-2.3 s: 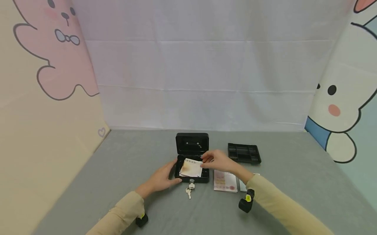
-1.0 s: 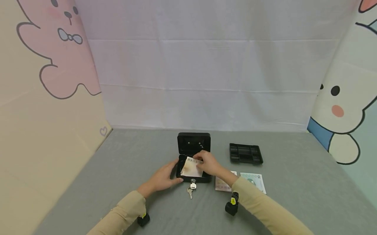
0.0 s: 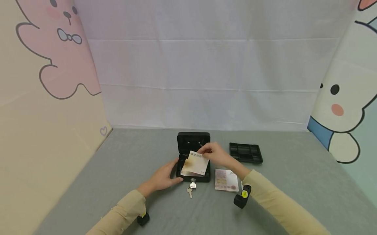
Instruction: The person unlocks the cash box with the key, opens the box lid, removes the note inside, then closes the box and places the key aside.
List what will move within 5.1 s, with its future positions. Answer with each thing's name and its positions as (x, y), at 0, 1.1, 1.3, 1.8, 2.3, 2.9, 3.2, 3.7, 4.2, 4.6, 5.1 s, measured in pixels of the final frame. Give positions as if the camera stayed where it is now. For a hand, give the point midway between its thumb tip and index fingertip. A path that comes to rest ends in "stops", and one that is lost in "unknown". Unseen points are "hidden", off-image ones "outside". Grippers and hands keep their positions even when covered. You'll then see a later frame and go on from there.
cream and tan folded banknote: (196, 163) (243, 165) (252, 168) (274, 178) (286, 179) (284, 182) (282, 183) stops
right hand: (200, 154) (246, 157) (255, 160) (274, 169) (285, 168) (282, 172) (277, 173) (275, 174) (253, 160) (223, 161) (196, 166)

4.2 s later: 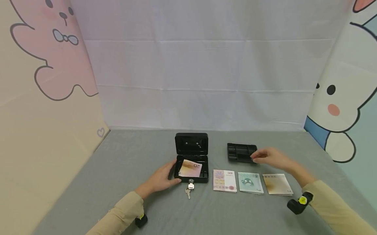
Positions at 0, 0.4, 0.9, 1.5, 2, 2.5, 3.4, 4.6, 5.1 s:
orange-pink 20 banknote: (190, 168) (190, 168) (190, 168) (189, 169) (189, 168) (191, 169) (203, 166) (227, 204) (227, 207)
right hand: (251, 160) (221, 161) (195, 167) (189, 167) (190, 165) (190, 162) (202, 158) (225, 192) (224, 196)

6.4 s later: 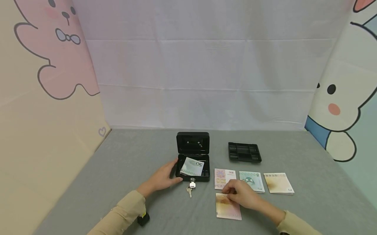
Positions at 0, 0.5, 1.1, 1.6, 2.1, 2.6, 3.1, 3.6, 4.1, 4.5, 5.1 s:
green 50 banknote: (192, 166) (192, 166) (192, 166) (190, 166) (189, 167) (193, 168) (198, 168) (197, 164) (200, 163) (206, 162) (219, 166)
right hand: (224, 195) (212, 175) (192, 162) (190, 165) (190, 166) (193, 163) (195, 161) (195, 155) (197, 153) (203, 153) (216, 157)

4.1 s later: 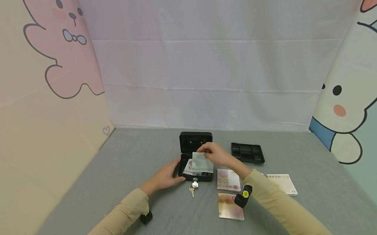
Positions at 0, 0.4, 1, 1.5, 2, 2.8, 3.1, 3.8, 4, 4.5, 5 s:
green 50 banknote: (203, 163) (209, 162) (221, 166) (233, 173) (245, 180) (262, 206) (262, 207) (260, 209) (260, 209) (260, 204) (260, 204)
right hand: (200, 153) (206, 153) (219, 157) (231, 163) (242, 170) (255, 194) (254, 196) (253, 197) (253, 197) (249, 188) (220, 168)

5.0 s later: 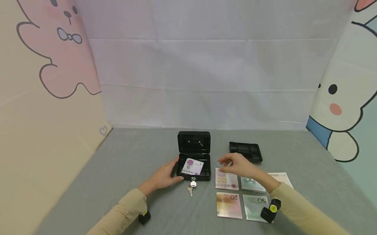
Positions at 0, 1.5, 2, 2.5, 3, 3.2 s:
right hand: (218, 167) (191, 166) (191, 166) (192, 164) (193, 159) (195, 157)

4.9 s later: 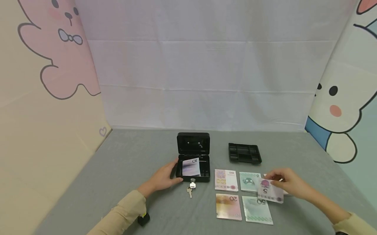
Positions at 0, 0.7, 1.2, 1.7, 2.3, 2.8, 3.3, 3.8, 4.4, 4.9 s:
purple 5 banknote: (270, 191) (289, 208) (290, 211) stops
right hand: (266, 182) (282, 198) (285, 201) (283, 202) (277, 197) (244, 175) (208, 162) (196, 161) stops

